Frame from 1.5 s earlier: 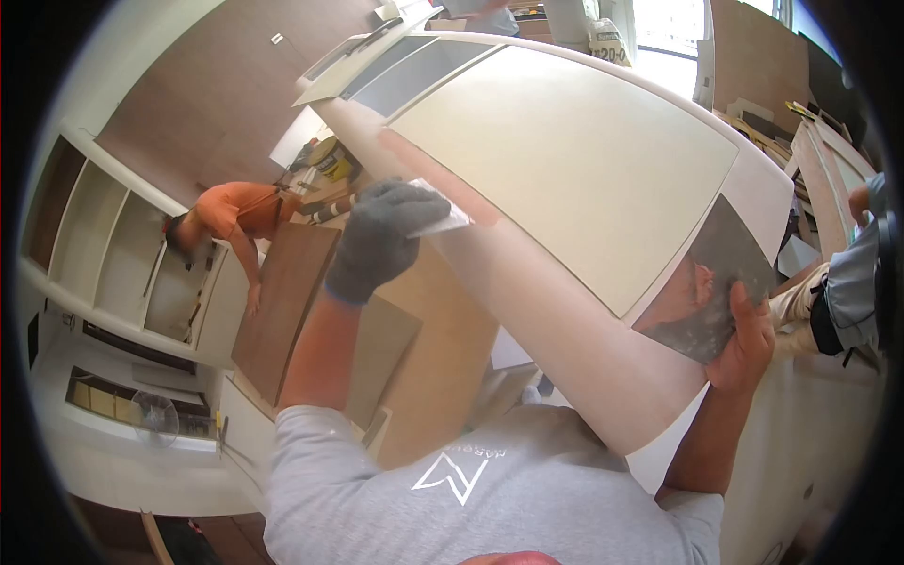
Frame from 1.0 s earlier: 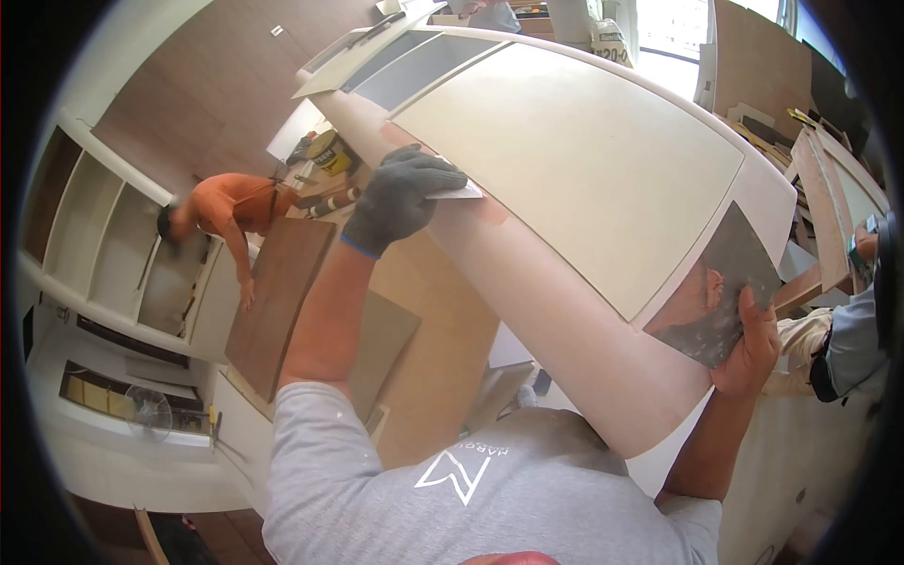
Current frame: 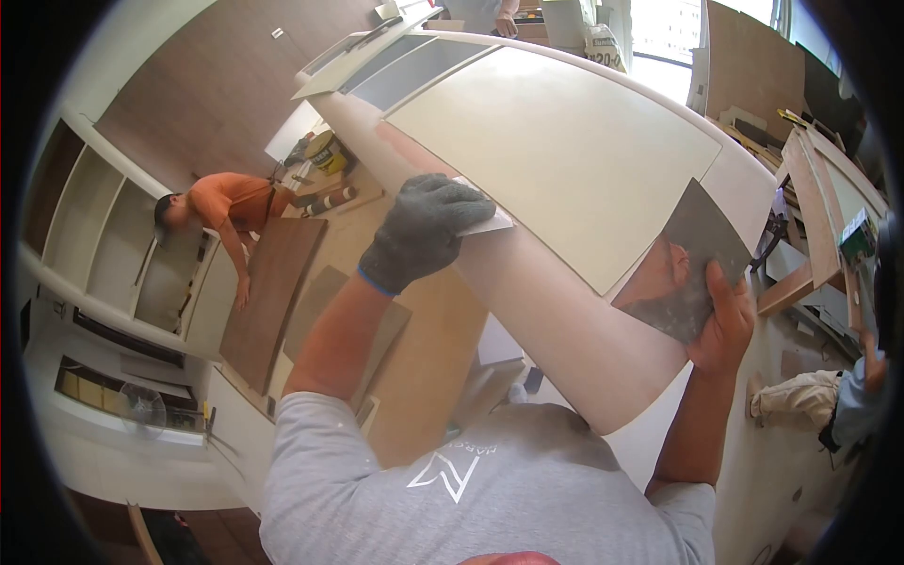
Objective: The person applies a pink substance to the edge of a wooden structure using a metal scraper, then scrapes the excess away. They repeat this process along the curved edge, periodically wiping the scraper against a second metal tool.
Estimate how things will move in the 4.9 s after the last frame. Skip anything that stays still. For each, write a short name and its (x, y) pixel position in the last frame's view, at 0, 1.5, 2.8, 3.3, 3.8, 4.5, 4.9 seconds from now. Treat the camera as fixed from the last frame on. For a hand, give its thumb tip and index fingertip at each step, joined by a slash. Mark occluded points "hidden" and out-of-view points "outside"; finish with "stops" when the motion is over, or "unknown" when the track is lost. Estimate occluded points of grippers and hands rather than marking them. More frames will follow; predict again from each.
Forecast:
light metal scraper blade: (480, 209) (586, 289) (520, 239) (509, 251) (526, 248) (536, 269) (550, 272)
dark metal plate with pink putty: (682, 266) (633, 275) (695, 249) (697, 257) stops
left hand: (462, 215)/(486, 212) (552, 319)/(588, 311) (502, 245)/(529, 243) (486, 261)/(520, 258) (503, 253)/(535, 251) (508, 280)/(546, 273) (523, 284)/(562, 277)
right hand: (715, 268)/(709, 241) (665, 268)/(642, 248) (724, 250)/(715, 224) (732, 251)/(718, 227) stops

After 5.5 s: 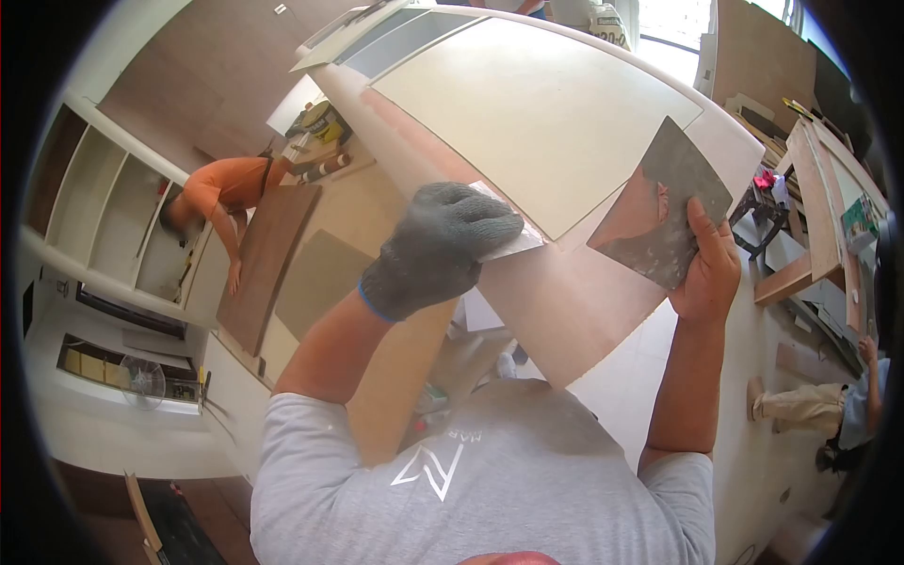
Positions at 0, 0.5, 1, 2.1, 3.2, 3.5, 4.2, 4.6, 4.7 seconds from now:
light metal scraper blade: (503, 225) (465, 261) (475, 276) (526, 241) (526, 243) (490, 257) (507, 281) (515, 273) (503, 276)
dark metal plate with pink putty: (661, 206) (653, 205) (603, 267) (674, 194) stops
left hand: (489, 236)/(513, 231) (441, 272)/(476, 258) (462, 300)/(492, 283) (503, 253)/(540, 247) (505, 260)/(534, 254) (464, 272)/(503, 265) (494, 292)/(524, 286) (501, 286)/(528, 280) (491, 285)/(516, 280)
right hand: (700, 201)/(687, 180) (688, 197)/(675, 180) (639, 255)/(618, 228) (704, 189)/(697, 171) (704, 195)/(696, 175) (701, 194)/(694, 171) stops

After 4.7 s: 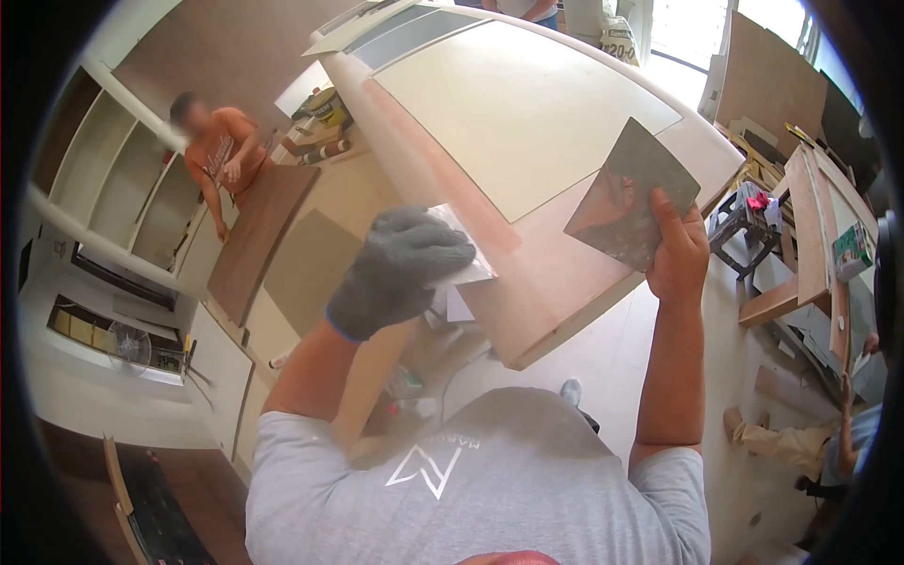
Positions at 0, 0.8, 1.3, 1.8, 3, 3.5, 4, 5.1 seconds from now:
light metal scraper blade: (456, 250) (460, 242) (440, 193) (452, 187) (409, 344) (427, 470) (465, 505) (671, 411)
dark metal plate with pink putty: (631, 196) (633, 197) (632, 198) (633, 198) (522, 246) (425, 424) (507, 493) (687, 295)
left hand: (446, 258)/(467, 254) (449, 255)/(471, 254) (425, 201)/(450, 201) (433, 193)/(460, 197) (405, 366)/(407, 331) (428, 484)/(412, 462) (442, 499)/(434, 481) (666, 436)/(691, 395)
right hand: (655, 195)/(659, 173) (660, 199)/(656, 177) (660, 191)/(652, 171) (658, 191)/(651, 170) (538, 241)/(512, 228) (436, 446)/(427, 428) (500, 469)/(492, 469) (704, 275)/(675, 277)

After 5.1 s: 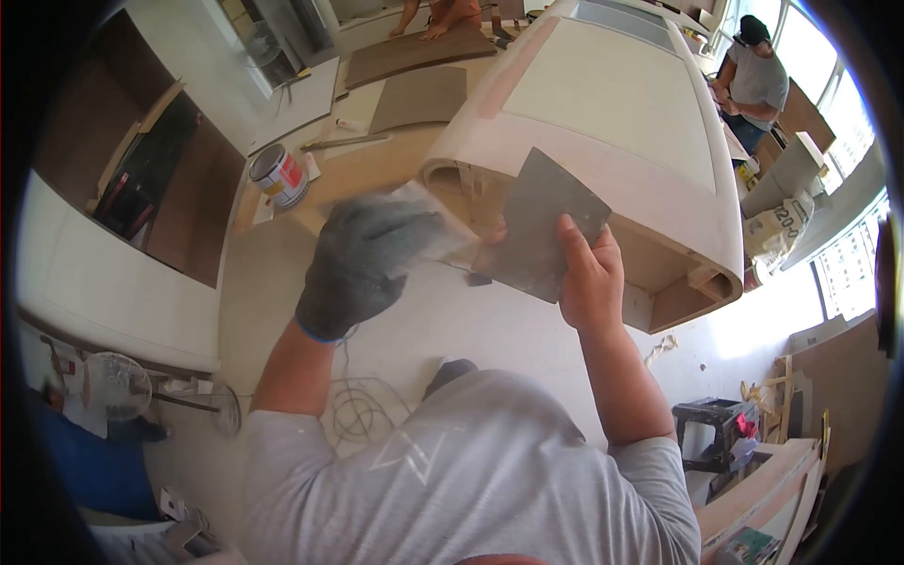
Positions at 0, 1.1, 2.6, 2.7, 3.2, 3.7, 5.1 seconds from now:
light metal scraper blade: (428, 226) (498, 115) (502, 118) (514, 117) (516, 126) (523, 128) (526, 127)
dark metal plate with pink putty: (544, 226) (729, 183) (736, 200) (737, 203) (738, 201) (729, 177) (731, 185)
left hand: (413, 253)/(446, 229) (492, 122)/(514, 117) (499, 132)/(520, 121) (510, 129)/(527, 117) (505, 139)/(531, 129) (518, 135)/(524, 132) (514, 138)/(535, 130)
right hand: (564, 218)/(552, 213) (749, 177)/(742, 177) (751, 207)/(748, 191) (754, 206)/(747, 191) (755, 198)/(743, 189) (737, 193)/(738, 181) (749, 180)/(733, 172)

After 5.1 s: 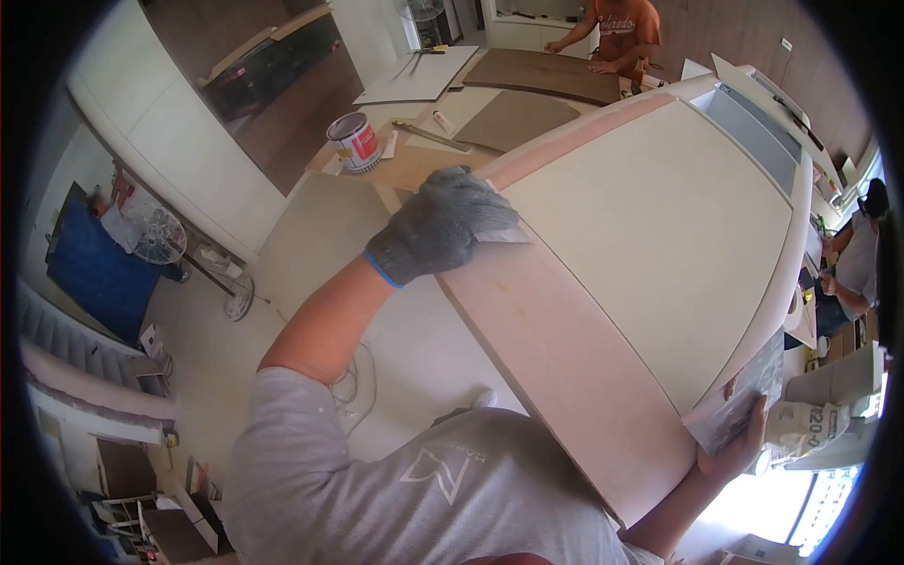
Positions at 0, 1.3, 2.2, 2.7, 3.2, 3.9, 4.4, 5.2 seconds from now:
light metal scraper blade: (499, 223) (391, 375) (360, 460) (301, 435) (300, 421) (359, 451) (387, 486) (365, 435)
dark metal plate with pink putty: (737, 397) (728, 357) (415, 417) (386, 395) (350, 454) (401, 447) (450, 411) (422, 454)
left hand: (478, 230)/(508, 231) (378, 384)/(391, 355) (366, 478)/(362, 474) (308, 445)/(305, 435) (301, 428)/(291, 413) (362, 439)/(356, 409) (386, 494)/(382, 487) (350, 427)/(355, 403)
right hand: (758, 407)/(754, 381) (732, 378)/(738, 358) (424, 421)/(406, 404) (388, 400)/(401, 377) (350, 445)/(355, 424) (404, 437)/(390, 418) (463, 421)/(442, 403) (426, 448)/(411, 430)

